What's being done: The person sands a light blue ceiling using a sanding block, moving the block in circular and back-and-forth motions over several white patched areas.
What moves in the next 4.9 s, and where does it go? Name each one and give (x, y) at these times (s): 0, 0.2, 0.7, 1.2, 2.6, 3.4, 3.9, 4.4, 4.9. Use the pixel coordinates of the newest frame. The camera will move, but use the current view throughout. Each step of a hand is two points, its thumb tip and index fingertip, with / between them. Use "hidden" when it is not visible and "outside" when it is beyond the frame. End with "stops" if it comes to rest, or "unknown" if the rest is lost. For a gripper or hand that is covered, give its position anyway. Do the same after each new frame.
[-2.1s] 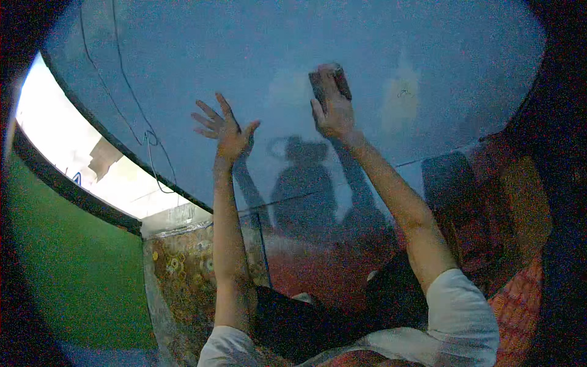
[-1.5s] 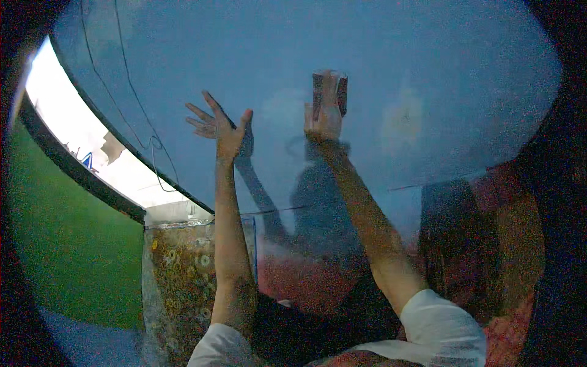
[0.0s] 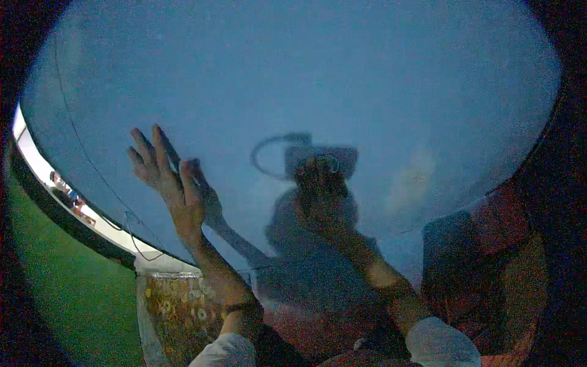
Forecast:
dark brown sanding block: (322, 179) (337, 146) (382, 69) (368, 80) (384, 112) (398, 113) (386, 126) (381, 129) (383, 125)
left hand: (192, 155)/(159, 126) (176, 153)/(155, 123) (170, 139)/(144, 110) (170, 133)/(147, 105) (250, 139)/(187, 96) (261, 145)/(187, 109) (265, 140)/(187, 102) (266, 140)/(187, 103) (278, 163)/(188, 101)
right hand: (302, 191)/(307, 159) (297, 178)/(306, 142) (329, 84)/(374, 38) (327, 97)/(359, 53) (347, 123)/(383, 83) (365, 130)/(389, 85) (357, 145)/(365, 104) (358, 150)/(366, 105) (358, 149)/(358, 107)

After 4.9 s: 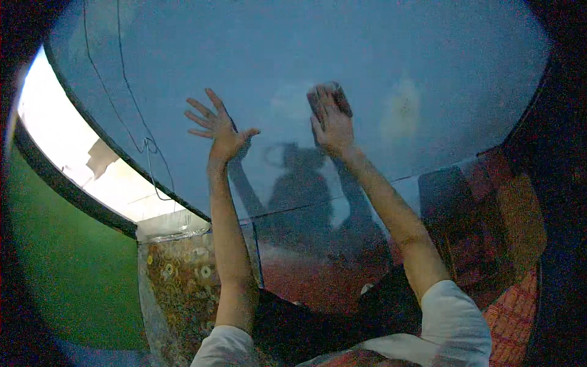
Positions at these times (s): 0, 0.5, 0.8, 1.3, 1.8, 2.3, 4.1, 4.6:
dark brown sanding block: (329, 103) (324, 106) (337, 112) (336, 111) (328, 107) (332, 92) (341, 101) (338, 107)
right hand: (313, 119)/(311, 92) (309, 122)/(305, 98) (322, 124)/(328, 97) (318, 124)/(328, 95) (315, 122)/(316, 96) (318, 112)/(320, 82) (319, 112)/(332, 83) (321, 119)/(327, 93)

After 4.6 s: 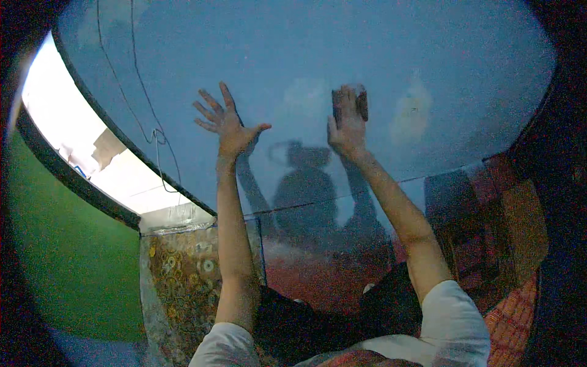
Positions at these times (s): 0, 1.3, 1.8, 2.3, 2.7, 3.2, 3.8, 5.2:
dark brown sanding block: (349, 105) (361, 101) (348, 111) (350, 99) (356, 101) (379, 88) (393, 93) (388, 101)
right hand: (332, 116)/(339, 90) (339, 112)/(352, 84) (334, 127)/(329, 101) (335, 114)/(336, 85) (340, 117)/(339, 90) (365, 101)/(364, 74) (367, 102)/(388, 77) (368, 106)/(374, 83)

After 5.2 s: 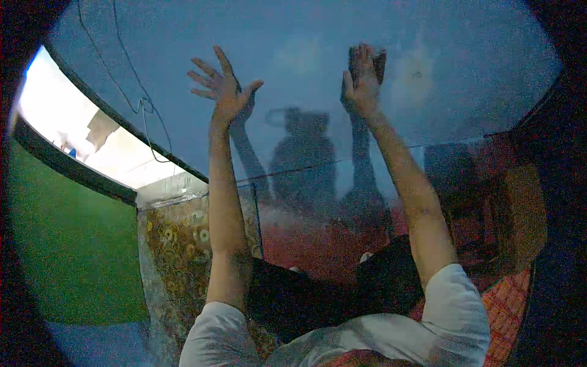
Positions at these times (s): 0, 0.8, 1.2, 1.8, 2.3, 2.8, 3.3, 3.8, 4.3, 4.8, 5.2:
dark brown sanding block: (367, 65) (369, 50) (350, 47) (361, 65) (355, 61) (353, 61) (356, 54) (360, 46) (361, 48) stops
right hand: (347, 70)/(352, 48) (348, 62)/(356, 33) (334, 61)/(333, 34) (340, 74)/(356, 47) (334, 69)/(342, 44) (335, 74)/(347, 46) (338, 68)/(348, 40) (342, 58)/(345, 33) (346, 62)/(349, 35) (340, 64)/(348, 37) (339, 63)/(349, 35)

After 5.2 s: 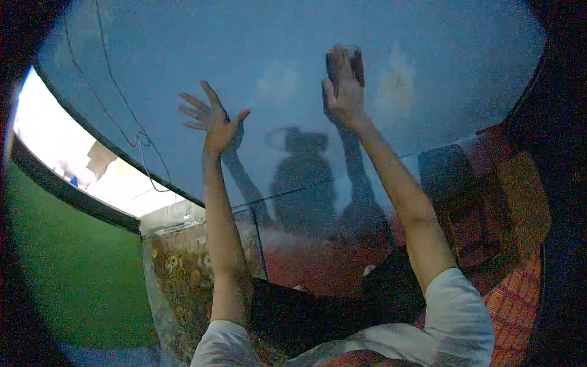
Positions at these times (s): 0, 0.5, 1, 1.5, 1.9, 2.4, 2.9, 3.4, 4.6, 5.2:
dark brown sanding block: (345, 68) (347, 66) (351, 71) (351, 70) (374, 65) (367, 62) (353, 59) (340, 71) (321, 79) (328, 73)
right hand: (327, 81)/(334, 52) (327, 79)/(334, 50) (332, 82)/(338, 56) (331, 81)/(340, 54) (351, 67)/(373, 46) (344, 69)/(359, 47) (327, 74)/(341, 48) (319, 85)/(333, 57) (313, 98)/(303, 77) (320, 92)/(312, 67)

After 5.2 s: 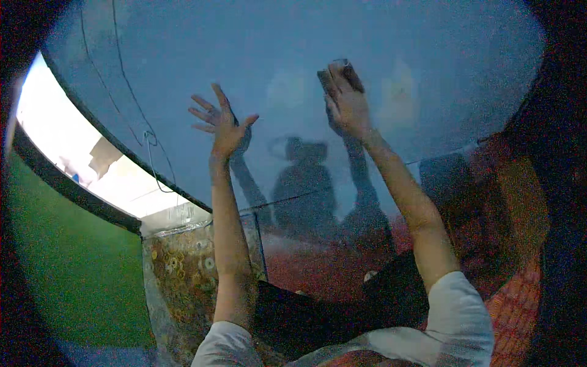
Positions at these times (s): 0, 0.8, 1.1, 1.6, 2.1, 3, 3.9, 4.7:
dark brown sanding block: (340, 80) (339, 94) (348, 76) (345, 81) (343, 91) (337, 87) (329, 92) (349, 82)
left hand: (261, 116)/(215, 86) (261, 116)/(214, 88) (262, 114)/(215, 86) (261, 116)/(213, 87) (261, 116)/(215, 87) (254, 118)/(202, 97) (257, 118)/(206, 94) (258, 119)/(210, 92)
right hand: (331, 99)/(325, 74) (331, 109)/(325, 86) (334, 96)/(333, 71) (331, 98)/(337, 70) (329, 105)/(335, 77) (326, 104)/(323, 77) (322, 105)/(318, 83) (336, 95)/(338, 70)

